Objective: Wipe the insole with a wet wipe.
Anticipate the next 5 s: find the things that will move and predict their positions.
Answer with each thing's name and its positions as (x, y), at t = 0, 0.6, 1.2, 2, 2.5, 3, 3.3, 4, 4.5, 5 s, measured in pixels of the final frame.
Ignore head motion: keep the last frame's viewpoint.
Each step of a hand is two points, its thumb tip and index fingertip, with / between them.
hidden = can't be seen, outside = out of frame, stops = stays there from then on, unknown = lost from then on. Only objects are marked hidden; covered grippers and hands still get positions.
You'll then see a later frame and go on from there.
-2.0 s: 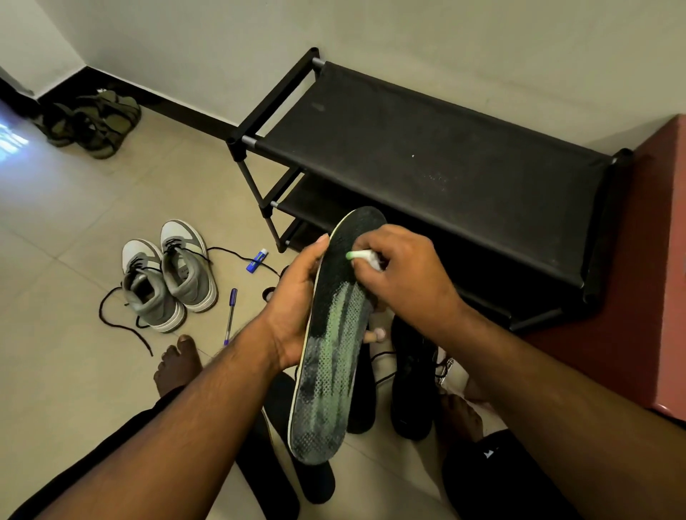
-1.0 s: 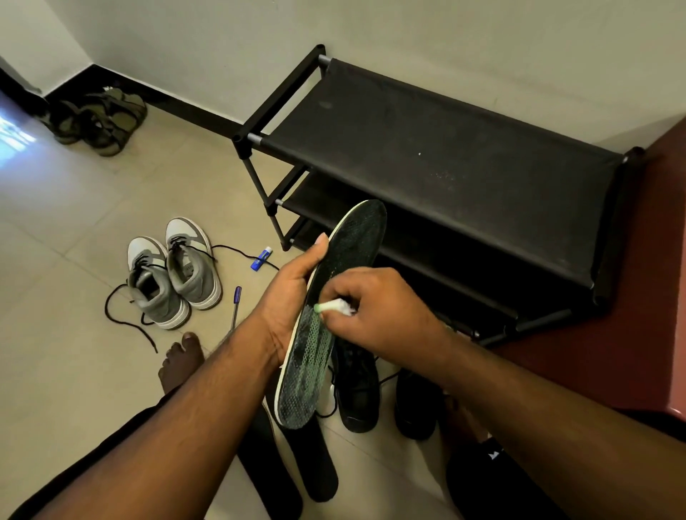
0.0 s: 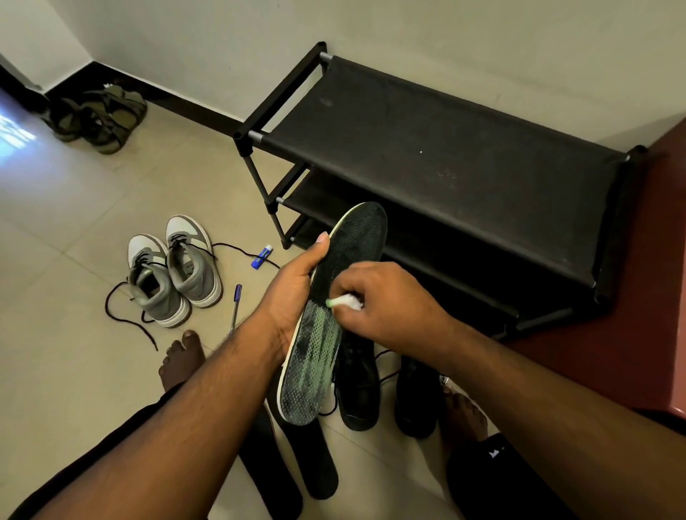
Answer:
dark insole with white edge: (326, 312) (326, 313) (328, 313) (320, 299) (331, 304) (342, 317) (333, 315) (324, 317) (337, 298) (338, 291)
folded white wet wipe with green stain: (344, 302) (360, 284) (384, 259) (355, 292) (380, 244) (418, 214) (326, 305) (312, 329) (361, 253) (353, 264)
left hand: (333, 238)/(367, 258) (329, 236)/(368, 259) (326, 234)/(363, 254) (313, 227)/(353, 250) (327, 232)/(365, 252) (355, 245)/(374, 271) (337, 239)/(362, 277) (332, 246)/(353, 266) (338, 240)/(369, 259) (338, 241)/(373, 260)
right hand: (335, 307)/(332, 304) (348, 288)/(349, 288) (373, 262)/(373, 263) (347, 298)/(342, 294) (373, 249)/(372, 242) (409, 213)/(412, 213) (327, 309)/(319, 299) (305, 334)/(301, 322) (353, 253)/(355, 251) (349, 262)/(349, 258)

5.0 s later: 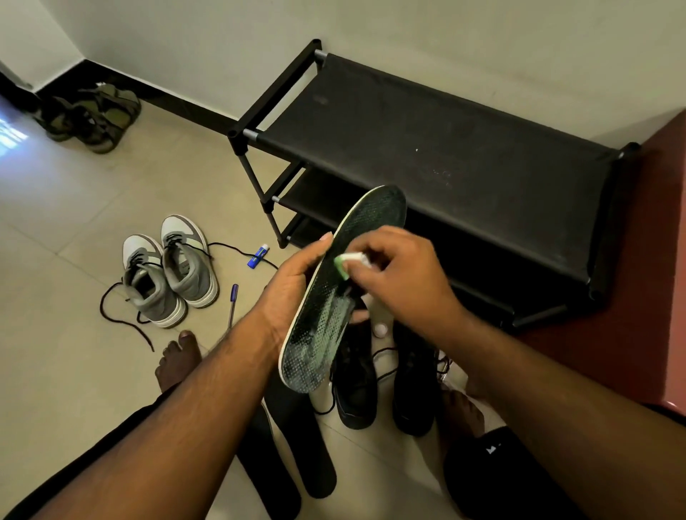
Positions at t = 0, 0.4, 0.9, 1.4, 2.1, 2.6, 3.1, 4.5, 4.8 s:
dark insole with white edge: (336, 288) (325, 272) (341, 273) (327, 265) (311, 249) (307, 239) (265, 218) (296, 230) (333, 255)
folded white wet wipe with green stain: (350, 262) (308, 329) (361, 249) (313, 313) (303, 353) (340, 263) (302, 329) (332, 309) (362, 258)
left hand: (335, 238)/(370, 257) (323, 235)/(353, 247) (331, 235)/(370, 248) (319, 228)/(352, 246) (289, 218)/(328, 226) (282, 213)/(328, 225) (231, 200)/(281, 202) (268, 206)/(321, 216) (311, 225)/(355, 240)
right hand: (346, 260)/(346, 256) (304, 332)/(301, 321) (357, 251)/(357, 248) (305, 317)/(306, 307) (309, 355)/(301, 352) (342, 262)/(337, 257) (297, 341)/(296, 332) (325, 315)/(322, 311) (355, 261)/(354, 259)

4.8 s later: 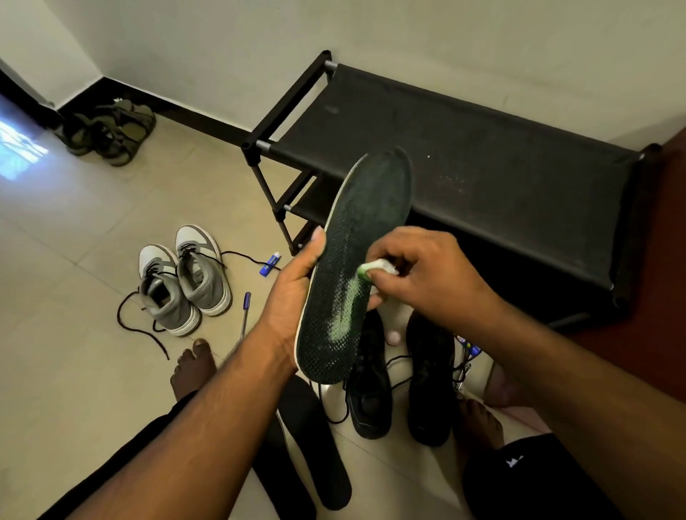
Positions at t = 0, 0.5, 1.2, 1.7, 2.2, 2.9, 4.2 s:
dark insole with white edge: (347, 265) (328, 253) (335, 253) (356, 264) (322, 244) (320, 237) (303, 233)
folded white wet wipe with green stain: (376, 268) (335, 346) (322, 348) (388, 247) (363, 295) (361, 270) (345, 320)
left hand: (325, 235)/(370, 250) (304, 224)/(354, 242) (312, 225)/(363, 248) (338, 239)/(373, 250) (294, 219)/(346, 235) (293, 215)/(344, 228) (275, 216)/(323, 214)
right hand: (370, 271)/(368, 268) (328, 346)/(323, 341) (315, 346)/(309, 339) (380, 246)/(378, 244) (355, 304)/(352, 296) (359, 275)/(361, 265) (344, 326)/(354, 306)

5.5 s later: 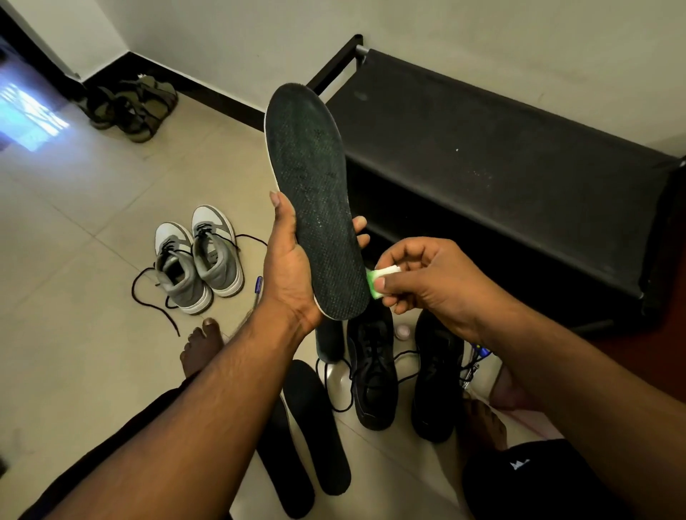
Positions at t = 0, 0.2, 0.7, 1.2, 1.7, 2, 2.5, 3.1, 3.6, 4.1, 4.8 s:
dark insole with white edge: (319, 203) (316, 204) (311, 206) (315, 205) (309, 201) (312, 201) (317, 201) (327, 203) (324, 202) (326, 215) (328, 211)
folded white wet wipe with green stain: (382, 280) (367, 296) (357, 307) (362, 299) (366, 284) (374, 282) (356, 296) (376, 280) (412, 253) (384, 252) (390, 248)
left hand: (276, 195)/(335, 208) (283, 195)/(328, 206) (283, 203)/(324, 210) (300, 198)/(329, 212) (286, 199)/(324, 210) (283, 203)/(323, 209) (304, 199)/(331, 211) (303, 212)/(334, 215) (301, 205)/(326, 209) (297, 210)/(340, 219) (313, 195)/(341, 215)
right hand: (375, 285)/(375, 274) (361, 301)/(361, 292) (347, 312)/(349, 304) (355, 301)/(354, 293) (361, 284)/(359, 276) (371, 281)/(375, 273) (355, 298)/(357, 286) (372, 278)/(377, 270) (407, 255)/(415, 242) (381, 268)/(377, 242) (385, 253)/(379, 237)

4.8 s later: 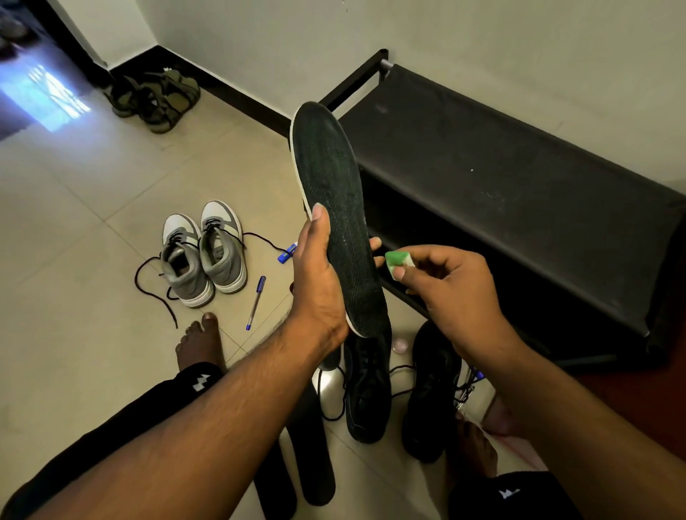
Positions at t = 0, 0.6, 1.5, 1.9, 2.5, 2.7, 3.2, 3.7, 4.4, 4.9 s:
dark insole with white edge: (341, 219) (340, 220) (337, 221) (343, 224) (351, 233) (348, 237) (337, 254) (324, 238) (318, 245) (328, 260)
folded white wet wipe with green stain: (399, 262) (382, 278) (384, 285) (386, 281) (385, 270) (374, 286) (379, 278) (356, 297) (378, 285) (375, 288)
left hand: (328, 202)/(352, 223) (313, 214)/(365, 230) (310, 207)/(373, 231) (314, 215)/(382, 239) (326, 214)/(390, 245) (328, 217)/(393, 249) (309, 221)/(378, 252) (290, 214)/(364, 241) (238, 182)/(337, 188) (261, 200)/(348, 205)
right hand: (394, 266)/(389, 250) (392, 284)/(383, 275) (386, 286)/(381, 285) (390, 285)/(380, 280) (392, 275)/(381, 270) (383, 294)/(374, 299) (378, 313)/(376, 308) (367, 319)/(365, 305) (375, 284)/(369, 277) (388, 297)/(381, 291)

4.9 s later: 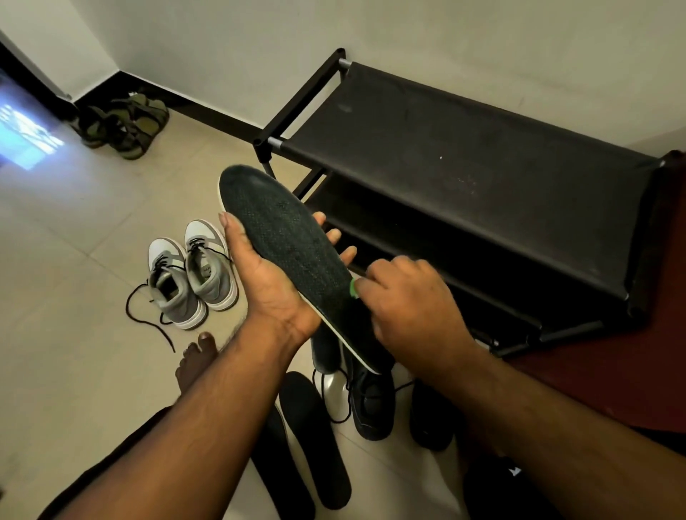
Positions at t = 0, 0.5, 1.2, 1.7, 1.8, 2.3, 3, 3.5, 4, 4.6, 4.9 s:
dark insole with white edge: (304, 267) (320, 251) (332, 198) (349, 189) (352, 192) (353, 201) (371, 203) (375, 203) (388, 190) (334, 233) (291, 296)
folded white wet wipe with green stain: (355, 288) (377, 259) (359, 218) (380, 201) (393, 197) (382, 196) (387, 201) (397, 196) (397, 184) (360, 198) (299, 260)
left hand: (228, 216)/(318, 209) (241, 200)/(330, 195) (272, 151)/(358, 152) (291, 139)/(376, 147) (292, 142)/(373, 151) (296, 141)/(371, 162) (320, 140)/(389, 165) (322, 140)/(390, 162) (336, 128)/(396, 142) (275, 154)/(343, 173) (217, 222)/(294, 229)
right hand: (368, 295)/(362, 291) (390, 270)/(379, 260) (374, 221)/(364, 222) (395, 212)/(383, 205) (407, 202)/(394, 200) (399, 203)/(388, 201) (403, 206)/(387, 204) (410, 198)/(393, 193) (411, 188)/(396, 182) (369, 198)/(357, 196) (306, 261)/(293, 254)

